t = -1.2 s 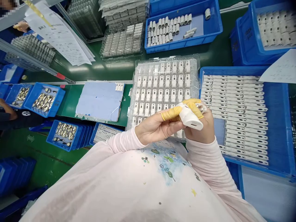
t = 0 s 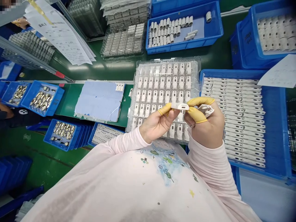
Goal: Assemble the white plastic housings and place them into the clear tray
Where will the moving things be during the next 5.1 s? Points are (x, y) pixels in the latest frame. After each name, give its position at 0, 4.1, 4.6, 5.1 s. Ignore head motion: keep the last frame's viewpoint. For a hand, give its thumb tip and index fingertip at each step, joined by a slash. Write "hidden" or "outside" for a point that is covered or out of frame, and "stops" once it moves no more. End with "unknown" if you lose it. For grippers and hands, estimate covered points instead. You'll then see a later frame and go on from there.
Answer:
right hand: (187, 106)/(189, 103) (264, 125)/(262, 122) (213, 145)/(222, 147) (207, 141)/(214, 143)

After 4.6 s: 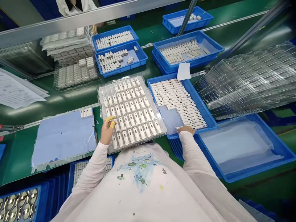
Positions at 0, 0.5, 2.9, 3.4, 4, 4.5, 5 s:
white plastic housing: hidden hidden (145, 113) (151, 130) (149, 125) (147, 112) (146, 120)
left hand: (114, 121)/(113, 118) (122, 126)/(123, 123) (145, 130)/(142, 115) (146, 140)/(147, 122) (145, 135)/(144, 120) (143, 127)/(136, 117) (133, 120)/(139, 117)
right hand: (179, 128)/(184, 127) (174, 127)/(179, 126) (138, 123)/(138, 106) (146, 139)/(141, 122) (145, 131)/(140, 116) (145, 120)/(146, 114) (146, 111)/(148, 114)

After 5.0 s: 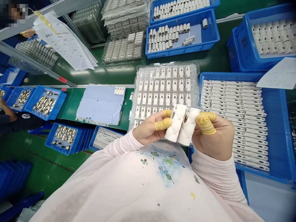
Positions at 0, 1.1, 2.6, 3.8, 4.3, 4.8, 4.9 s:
white plastic housing: (175, 123) (179, 126) (176, 108) (168, 115) (146, 78) (148, 71) (148, 70)
white plastic housing: (188, 126) (193, 129) (190, 111) (181, 113) (168, 72) (153, 69) (153, 69)
left hand: (172, 120)/(177, 118) (174, 117)/(174, 118) (163, 108)/(170, 101) (170, 110)/(168, 106) (147, 80)/(146, 74) unknown
right hand: (196, 117)/(193, 121) (203, 112)/(187, 124) (187, 103)/(182, 105) (186, 105)/(184, 109) (160, 75)/(165, 71) (150, 69)/(153, 66) (150, 69)/(153, 67)

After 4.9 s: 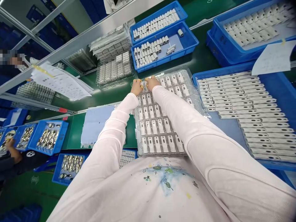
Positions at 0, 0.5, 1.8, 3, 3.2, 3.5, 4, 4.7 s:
white plastic housing: (147, 83) (205, 83) (215, 136) (215, 151) (211, 153) (212, 162) (207, 152) (205, 151)
left hand: (142, 87)/(143, 82) (136, 98)/(136, 94) (206, 147)/(208, 129) (207, 166)/(213, 150) (212, 169)/(201, 148) (213, 171)/(202, 152) (200, 157)/(199, 145) (203, 154)/(196, 141)
right hand: (143, 84)/(145, 80) (195, 84)/(201, 77) (212, 146)/(270, 118) (217, 158)/(230, 143) (218, 153)/(218, 135) (224, 143)/(220, 140) (221, 150)/(213, 130) (223, 136)/(209, 128)

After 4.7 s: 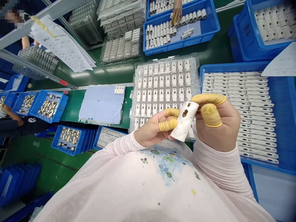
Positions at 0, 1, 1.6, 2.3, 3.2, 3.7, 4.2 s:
white plastic housing: (185, 121) (187, 113) (176, 109) (146, 106) (143, 68) (149, 68) hidden
left hand: (181, 120)/(181, 118) (174, 111)/(182, 107) (164, 110)/(173, 101) (137, 110)/(145, 102) (129, 114)/(129, 110) (143, 128)/(140, 117) (140, 124)/(137, 116)
right hand: (202, 106)/(194, 101) (176, 97)/(180, 108) (165, 102)/(173, 108) (132, 101)/(143, 105) (138, 63)/(141, 63) (144, 65)/(148, 64) (145, 74)/(147, 70)

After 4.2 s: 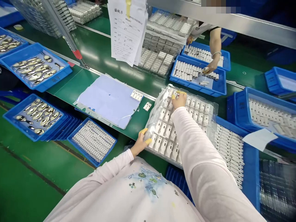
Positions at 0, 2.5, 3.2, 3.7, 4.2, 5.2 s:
translucent white foam sheet: hidden (159, 189) (161, 181) (172, 170) (172, 156) (173, 134)
left hand: (152, 140)/(147, 129) (147, 204)/(150, 203) (141, 171)/(140, 160) (147, 146)/(147, 143) (148, 144)/(150, 136) (167, 89)/(164, 86)
right hand: (172, 95)/(174, 93) (165, 183)/(166, 179) (173, 169)/(174, 164) (194, 160)/(196, 154) (198, 138)/(199, 135) unknown

